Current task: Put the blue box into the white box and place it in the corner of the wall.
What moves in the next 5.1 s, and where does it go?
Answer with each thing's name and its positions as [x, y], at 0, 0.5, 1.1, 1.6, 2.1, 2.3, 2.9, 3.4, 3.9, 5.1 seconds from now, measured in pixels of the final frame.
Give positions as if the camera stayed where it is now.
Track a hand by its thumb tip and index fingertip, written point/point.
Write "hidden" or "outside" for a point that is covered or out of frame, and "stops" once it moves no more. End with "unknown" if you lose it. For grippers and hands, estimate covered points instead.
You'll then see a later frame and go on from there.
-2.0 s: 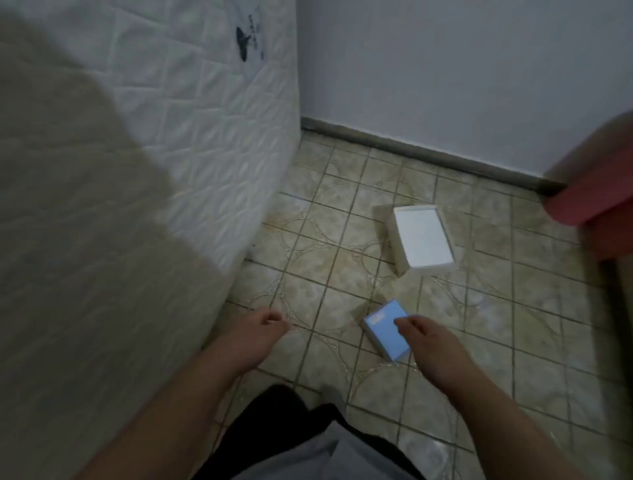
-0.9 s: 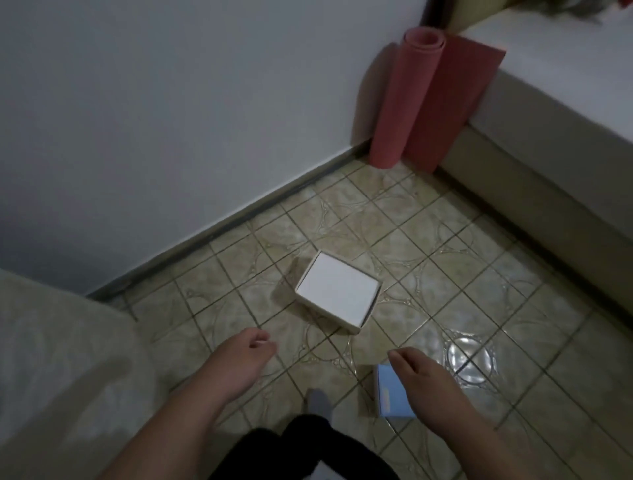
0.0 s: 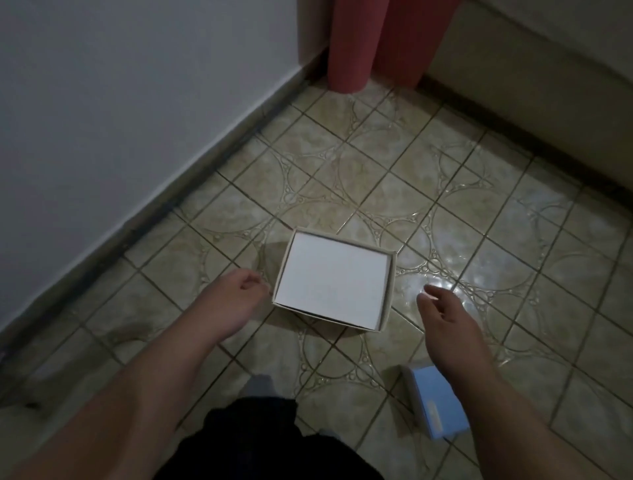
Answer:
white cardboard box: [333, 280] [330, 282] [303, 280] [162, 316] [72, 353] [68, 351] [77, 373] stops
blue box: [438, 401] [438, 401] [438, 401] [438, 401] [438, 401] [438, 401] [438, 401] [438, 401] [438, 401] [453, 381]
left hand: [269, 282]/[269, 278] [285, 274]/[277, 251] [251, 286]/[249, 257] [124, 339]/[90, 314] [41, 387]/outside [38, 384]/outside [66, 335]/[28, 322] [321, 252]/[317, 222] [454, 354]/[454, 322] [436, 369]/[444, 345]
right hand: [420, 293]/[419, 281] [372, 296]/[394, 274] [364, 273]/[364, 249] [232, 253]/[221, 228] [135, 277]/[115, 256] [131, 273]/[110, 254] [159, 264]/[157, 237] [381, 258]/[399, 235] [483, 404]/[508, 421] [447, 395]/[467, 400]

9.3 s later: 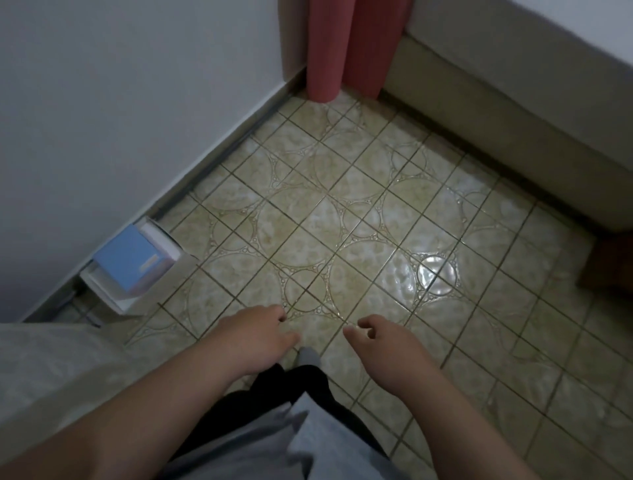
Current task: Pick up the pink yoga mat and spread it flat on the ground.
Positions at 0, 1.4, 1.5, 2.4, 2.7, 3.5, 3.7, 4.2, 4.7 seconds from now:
pink yoga mat: [344, 48] [344, 48] [344, 48] [344, 48] [344, 48] [325, 29] [325, 28] [351, 33] [378, 30]
left hand: [303, 328]/[287, 310] [364, 5]/[347, 14] outside/[342, 11] outside outside outside outside outside outside
right hand: [344, 319]/[356, 315] [397, 16]/[401, 41] outside/[398, 23] outside outside outside outside outside outside

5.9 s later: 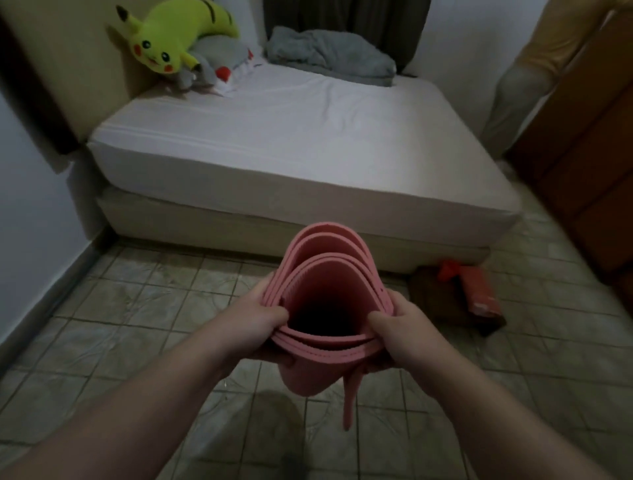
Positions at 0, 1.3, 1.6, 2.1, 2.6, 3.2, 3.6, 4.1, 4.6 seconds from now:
pink yoga mat: [326, 312] outside outside outside [315, 479] outside [292, 479] [283, 469] [288, 464]
left hand: [284, 323]/[306, 281] outside outside outside outside outside outside outside outside/[287, 478]
right hand: [369, 319]/[358, 296] outside outside outside outside outside outside outside outside/[364, 472]

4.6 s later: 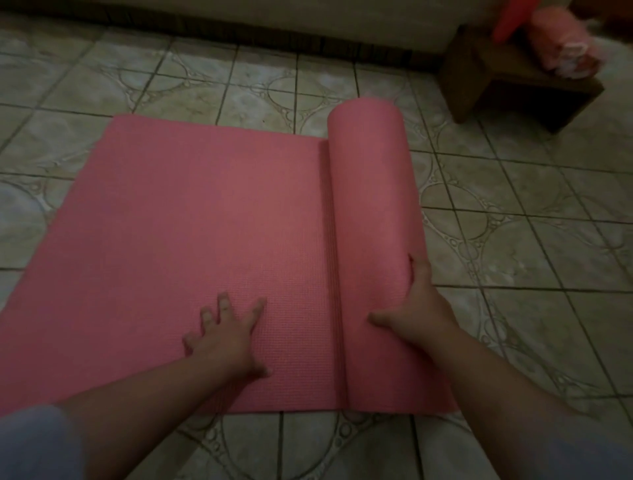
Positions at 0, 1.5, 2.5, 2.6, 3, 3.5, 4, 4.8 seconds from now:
pink yoga mat: [257, 257] [260, 265] [273, 265] [265, 265] [247, 273] [285, 274] [286, 270] [301, 268]
left hand: [273, 369]/[262, 292] [262, 386]/[247, 296] [284, 386]/[266, 298] [278, 384]/[263, 296] [220, 388]/[199, 298] [295, 353]/[276, 288] [273, 366]/[248, 285] [312, 381]/[284, 301]
right hand: [363, 318]/[409, 251] [382, 349]/[423, 269] [423, 355]/[484, 291] [416, 349]/[465, 286] [357, 347]/[397, 267] [424, 334]/[492, 300] [390, 344]/[436, 278] [480, 334]/[505, 292]

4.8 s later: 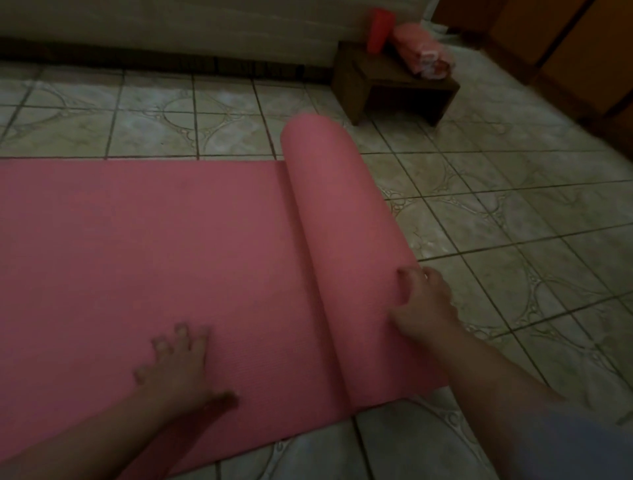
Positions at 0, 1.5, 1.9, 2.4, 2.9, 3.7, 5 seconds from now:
pink yoga mat: [213, 282] [204, 279] [220, 278] [226, 276] [237, 272] [275, 275] [272, 272]
left hand: [243, 393]/[205, 321] [237, 393]/[205, 312] [220, 392]/[189, 321] [250, 403]/[229, 320] [249, 404]/[228, 320] [249, 399]/[230, 317] [274, 414]/[283, 339]
right hand: [387, 305]/[402, 264] [332, 340]/[327, 266] [382, 328]/[375, 255] [342, 361]/[366, 286] [412, 327]/[413, 268] [503, 291]/[498, 249] [412, 339]/[423, 326]

